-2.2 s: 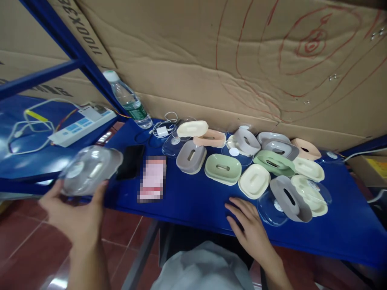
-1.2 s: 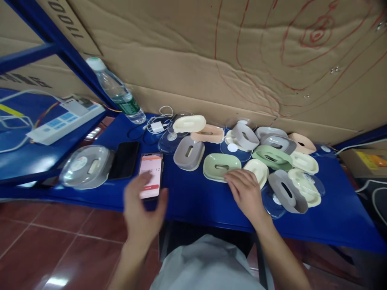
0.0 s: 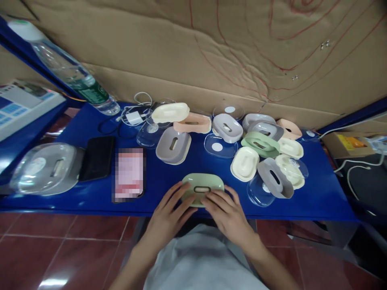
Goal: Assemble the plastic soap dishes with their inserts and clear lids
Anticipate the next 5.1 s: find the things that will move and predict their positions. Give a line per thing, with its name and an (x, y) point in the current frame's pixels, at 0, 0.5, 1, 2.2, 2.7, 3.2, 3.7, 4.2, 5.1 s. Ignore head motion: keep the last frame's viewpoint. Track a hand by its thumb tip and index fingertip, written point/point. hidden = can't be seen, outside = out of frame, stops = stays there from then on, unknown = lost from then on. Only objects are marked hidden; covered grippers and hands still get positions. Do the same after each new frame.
green slotted insert: (203, 188) (204, 188) (204, 189) (203, 194) (202, 194) (203, 190) (207, 173) (191, 194) (91, 136)
clear lid with sticker: (220, 146) (220, 146) (215, 150) (203, 192) (201, 193) (202, 189) (206, 172) (189, 193) (84, 132)
left hand: (191, 205)/(196, 198) (193, 205)/(198, 197) (190, 203)/(190, 188) (195, 212)/(198, 191) (192, 209)/(195, 192) (194, 206)/(197, 191) (202, 189)/(202, 176) (189, 208)/(183, 199) (108, 145)/(66, 131)
right hand: (210, 208)/(200, 201) (218, 192)/(209, 181) (230, 156)/(225, 152) (216, 212)/(212, 199) (217, 210)/(207, 200) (219, 205)/(209, 193) (240, 209)/(239, 195) (244, 199)/(239, 188) (238, 199)/(231, 192)

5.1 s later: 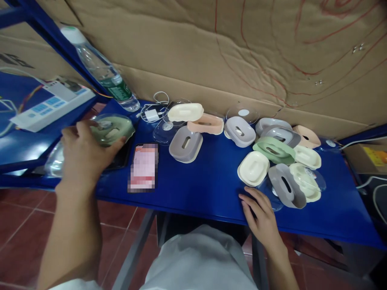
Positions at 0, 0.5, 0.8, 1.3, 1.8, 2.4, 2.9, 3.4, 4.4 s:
green slotted insert: (114, 130) (116, 136) (117, 140) stops
clear lid with sticker: (109, 126) (111, 133) (113, 137) stops
gray slotted insert: (287, 186) (287, 186) (287, 186) (285, 184) (284, 178) (213, 187) (215, 176) (219, 185) (230, 178)
cream soap dish base: (253, 168) (253, 168) (253, 168) (253, 168) (253, 168) (253, 166) (245, 178) (247, 183) (227, 179)
clear lid with sticker: (273, 197) (273, 197) (273, 197) (273, 197) (273, 197) (273, 197) (280, 181) (282, 184) (282, 184)
right hand: (246, 205)/(239, 196) (244, 204)/(238, 196) (248, 205)/(242, 198) (264, 202)/(261, 197) (281, 194)/(285, 185) (244, 197)/(241, 183) (267, 198)/(264, 188) (261, 199)/(248, 192) (239, 197)/(232, 187)

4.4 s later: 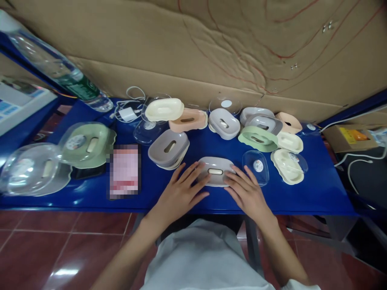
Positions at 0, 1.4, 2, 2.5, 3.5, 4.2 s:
gray slotted insert: (215, 172) (213, 178) (197, 180) (211, 144) stops
clear lid with sticker: (256, 167) (214, 176) (197, 178) (210, 140) stops
cream soap dish base: (287, 166) (287, 166) (285, 162) (238, 180) (215, 186) (206, 186)
clear lid with sticker: (296, 161) (296, 161) (297, 159) (234, 171) (245, 162) (245, 162)
green slotted insert: (258, 139) (258, 139) (258, 139) (258, 139) (255, 140) (206, 185)
left hand: (203, 187)/(210, 174) (205, 194)/(206, 173) (191, 195)/(186, 179) (212, 186)/(215, 169) (215, 200)/(224, 193) (200, 203)/(202, 182)
right hand: (227, 189)/(220, 180) (222, 195)/(213, 190) (269, 176)/(275, 163) (253, 199)/(247, 191) (262, 151)/(266, 139) (215, 201)/(211, 185)

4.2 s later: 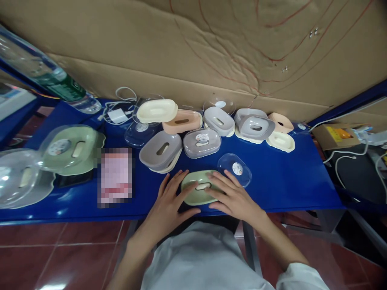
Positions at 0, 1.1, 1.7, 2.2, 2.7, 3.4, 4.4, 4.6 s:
clear lid with sticker: (235, 170) (211, 188) (288, 171) (291, 170) stops
green slotted insert: (202, 187) (210, 191) (284, 172) (287, 172) stops
gray slotted insert: (161, 150) (161, 150) (161, 150) (154, 152) (167, 163) stops
cream soap dish base: (167, 168) (167, 168) (167, 168) (172, 172) (208, 190) (212, 191) (209, 181) (209, 181)
peach slotted insert: (182, 122) (182, 122) (182, 122) (182, 122) (182, 122) (188, 122) (209, 181) (209, 180)
clear lid with sticker: hidden hidden hidden hidden hidden hidden (187, 115) (194, 125)
left hand: (196, 205)/(198, 184) (202, 205)/(201, 176) (167, 167)/(158, 149) (159, 174)/(154, 161) (185, 194)/(187, 176) (188, 136)/(191, 126) (194, 166)/(208, 153) (192, 124)/(198, 110)
right hand: (212, 202)/(208, 186) (215, 205)/(208, 188) (282, 181)/(295, 166) (186, 202)/(176, 192) (216, 209)/(203, 203) (218, 195)/(214, 181) (225, 199)/(221, 183) (228, 195)/(232, 176)

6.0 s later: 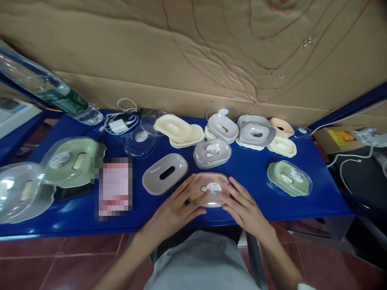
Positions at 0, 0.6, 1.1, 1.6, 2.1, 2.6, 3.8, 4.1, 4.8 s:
gray slotted insert: (166, 173) (166, 173) (166, 173) (166, 173) (178, 184) (156, 162) (152, 166) stops
peach slotted insert: (209, 189) (205, 188) (202, 194) (210, 188) (255, 167) (254, 171) stops
clear lid with sticker: (212, 189) (207, 187) (203, 194) (213, 187) (258, 165) (263, 166) stops
gray slotted insert: (222, 127) (222, 127) (222, 127) (222, 127) (222, 127) (222, 127) (223, 128) (219, 125) (234, 133)
left hand: (201, 207)/(211, 193) (201, 204)/(208, 192) (189, 211)/(199, 202) (191, 206)/(200, 195) (176, 201)/(181, 196) (175, 187)/(172, 170) (173, 185)/(168, 168) (175, 185)/(171, 168) (177, 147)/(179, 136)
right hand: (226, 206)/(217, 195) (220, 205)/(208, 200) (220, 211)/(204, 208) (223, 208)/(216, 197) (248, 192)/(247, 179) (212, 168)/(206, 155) (228, 138)/(226, 135) (216, 131)/(221, 131) (238, 149)/(234, 139)

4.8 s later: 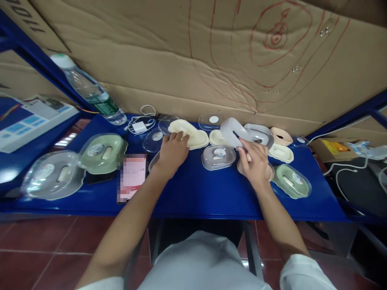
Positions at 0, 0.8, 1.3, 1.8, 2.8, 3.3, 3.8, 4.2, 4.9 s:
cream soap dish base: (183, 130) (204, 187) (200, 194) (208, 188) (205, 189) hidden hidden hidden hidden
gray slotted insert: (236, 134) (222, 165) (215, 184) (208, 188) (206, 189) (205, 189) (208, 183) (207, 183) (212, 185)
clear lid with sticker: (212, 121) (212, 121) (212, 121) (212, 121) (210, 124) (205, 189) (210, 184) (208, 180) (213, 182)
left hand: (187, 147)/(189, 137) (219, 209)/(221, 198) (198, 209)/(195, 183) (198, 207)/(201, 193) (196, 203)/(198, 189) (194, 201)/(194, 187) (198, 202)/(197, 180) (198, 202)/(193, 179) (191, 202)/(192, 184)
right hand: (240, 149)/(236, 141) (230, 184)/(224, 172) (223, 201)/(216, 194) (214, 207)/(206, 200) (217, 125)/(218, 120) (218, 196)/(211, 186) (212, 204)/(213, 179) (208, 198)/(208, 177) (218, 200)/(213, 183)

